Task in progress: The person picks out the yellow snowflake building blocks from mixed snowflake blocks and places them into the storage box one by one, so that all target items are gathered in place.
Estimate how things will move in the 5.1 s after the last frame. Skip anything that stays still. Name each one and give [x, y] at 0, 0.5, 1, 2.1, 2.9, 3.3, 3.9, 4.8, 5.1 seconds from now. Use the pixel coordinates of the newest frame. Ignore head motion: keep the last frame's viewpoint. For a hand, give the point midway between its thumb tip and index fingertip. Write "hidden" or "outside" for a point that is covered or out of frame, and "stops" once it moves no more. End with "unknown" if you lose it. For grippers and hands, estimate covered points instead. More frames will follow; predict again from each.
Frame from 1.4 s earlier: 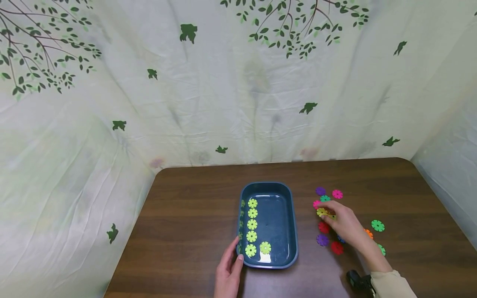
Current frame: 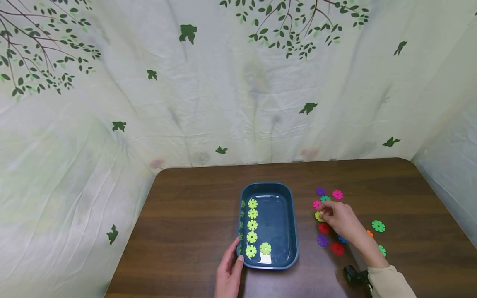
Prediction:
yellow snowflake block: [320, 216] [311, 212] [300, 209] [271, 221] [265, 234] stops
right hand: [312, 215] [304, 211] [294, 208] [265, 221] [256, 229] [256, 231] [253, 225] [259, 213] [271, 212]

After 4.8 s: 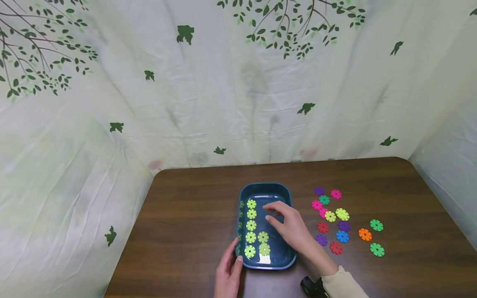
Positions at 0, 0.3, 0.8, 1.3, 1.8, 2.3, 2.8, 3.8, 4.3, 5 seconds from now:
yellow snowflake block: [330, 216] [330, 216] [330, 216] [330, 216] [330, 216] [332, 216] [333, 217] [306, 205] [294, 204] [279, 211]
right hand: [258, 213] [269, 212] [293, 212] [312, 214] [319, 215] [321, 216] [324, 214] [302, 205] [289, 204] [275, 210]

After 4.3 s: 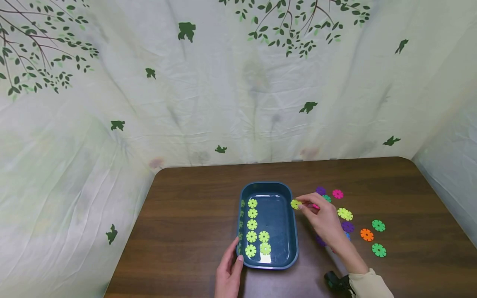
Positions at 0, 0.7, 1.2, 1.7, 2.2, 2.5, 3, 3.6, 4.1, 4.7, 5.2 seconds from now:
yellow snowflake block: [295, 204] [281, 210] [271, 213] [265, 214] [262, 219] [263, 222] stops
right hand: [291, 203] [276, 210] [265, 212] [258, 213] [254, 217] [254, 218] [255, 219] [252, 216] [253, 209] [272, 208] [292, 212]

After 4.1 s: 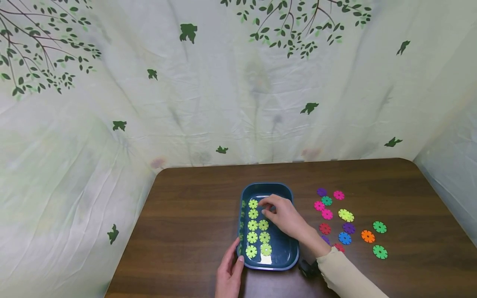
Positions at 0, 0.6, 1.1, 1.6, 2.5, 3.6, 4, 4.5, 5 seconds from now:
yellow snowflake block: [344, 214] [344, 214] [344, 214] [344, 214] [344, 214] [345, 211] [337, 209] [323, 206] [308, 202]
right hand: [254, 209] [273, 208] [293, 213] [311, 215] [335, 213] [339, 210] [331, 207] [317, 206] [303, 202]

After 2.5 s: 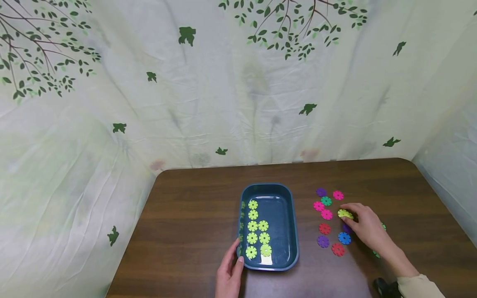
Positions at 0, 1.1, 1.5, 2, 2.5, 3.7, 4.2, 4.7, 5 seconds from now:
yellow snowflake block: [343, 214] [344, 211] [336, 209] [322, 206] [307, 202] [279, 203] [270, 206] [264, 204] [263, 206]
right hand: [334, 213] [338, 210] [330, 207] [316, 206] [302, 202] [273, 203] [265, 206] [258, 204] [256, 205]

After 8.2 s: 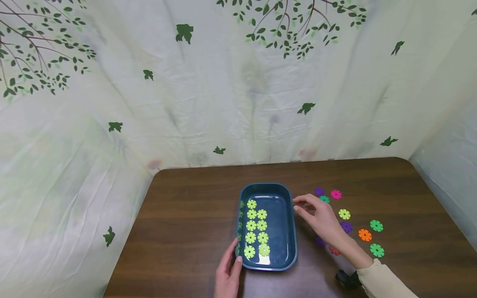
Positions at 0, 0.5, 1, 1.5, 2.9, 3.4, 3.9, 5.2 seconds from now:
yellow snowflake block: [344, 214] [344, 214] [344, 214] [344, 214] [336, 209] [325, 205] [309, 201] [271, 197]
right hand: [287, 205] [308, 210] [328, 212] [335, 213] [328, 208] [318, 205] [304, 202] [267, 196]

